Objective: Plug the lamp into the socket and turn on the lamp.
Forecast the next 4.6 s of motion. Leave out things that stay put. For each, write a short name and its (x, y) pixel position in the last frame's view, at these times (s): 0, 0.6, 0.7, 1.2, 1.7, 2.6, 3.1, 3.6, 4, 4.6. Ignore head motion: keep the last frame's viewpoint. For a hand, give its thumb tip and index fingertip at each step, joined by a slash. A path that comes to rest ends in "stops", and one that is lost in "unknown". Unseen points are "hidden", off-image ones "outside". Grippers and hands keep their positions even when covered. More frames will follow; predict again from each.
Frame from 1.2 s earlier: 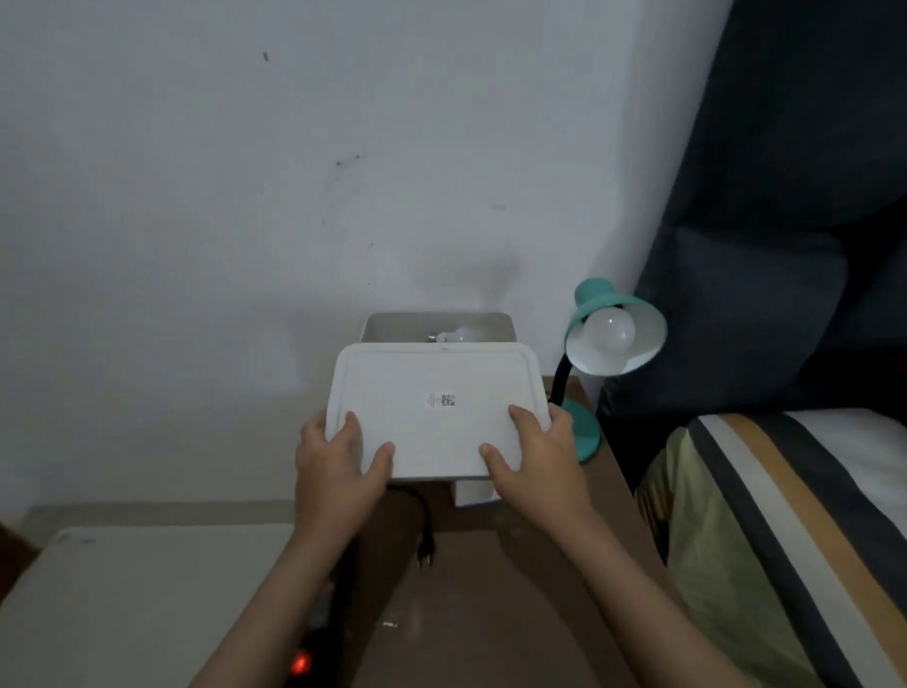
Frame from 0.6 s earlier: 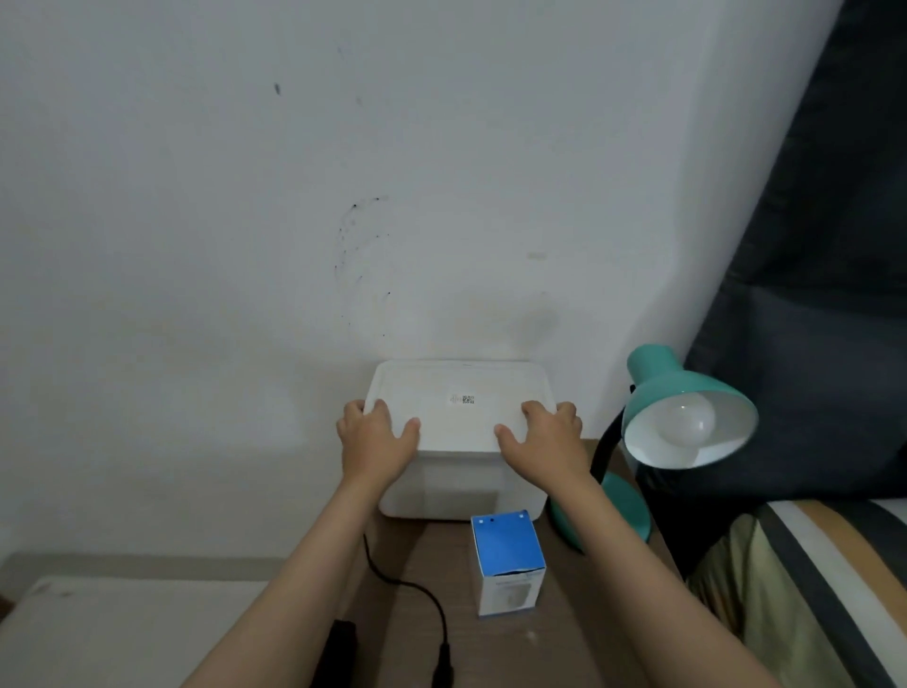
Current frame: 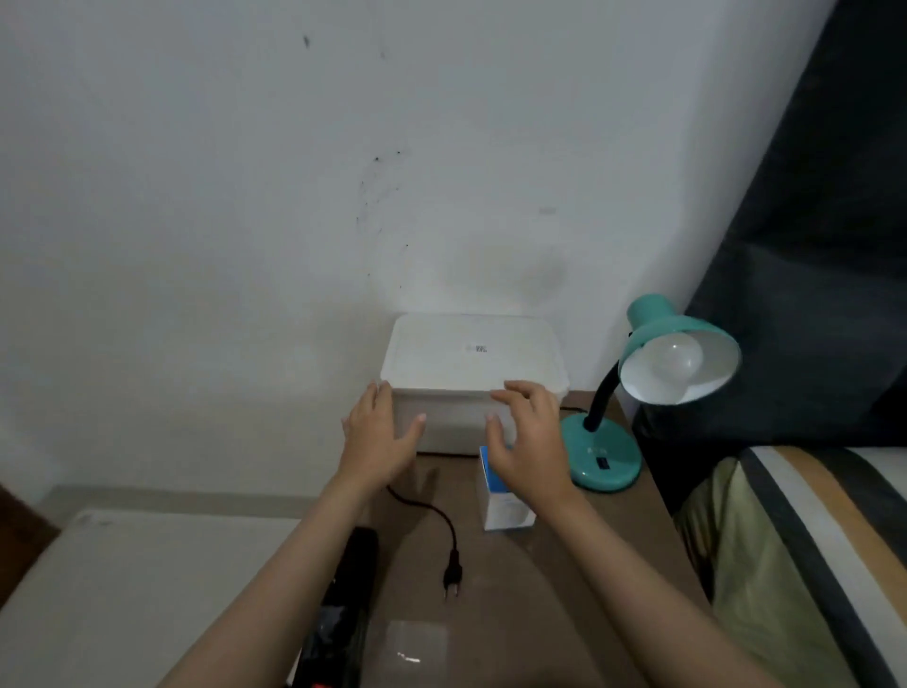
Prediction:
black lamp plug with cord: (452, 572) (453, 562) (456, 561) (413, 595) (352, 548) (349, 546) stops
left hand: (421, 410)/(382, 378) (366, 648)/(323, 585) (364, 649)/(322, 583) (364, 655)/(324, 585) (363, 655)/(322, 589) (362, 656)/(320, 595) (362, 659)/(319, 595) (484, 665)/(463, 614) (607, 568)/(587, 516) (599, 516)/(580, 464)
right hand: (492, 412)/(496, 396) (436, 561)/(436, 565) (441, 564)/(440, 566) (406, 577)/(410, 563) (352, 545)/(350, 540) (344, 546)/(353, 542) (348, 553)/(352, 540) (522, 616)/(518, 605) (629, 510)/(630, 492) (611, 490)/(608, 464)

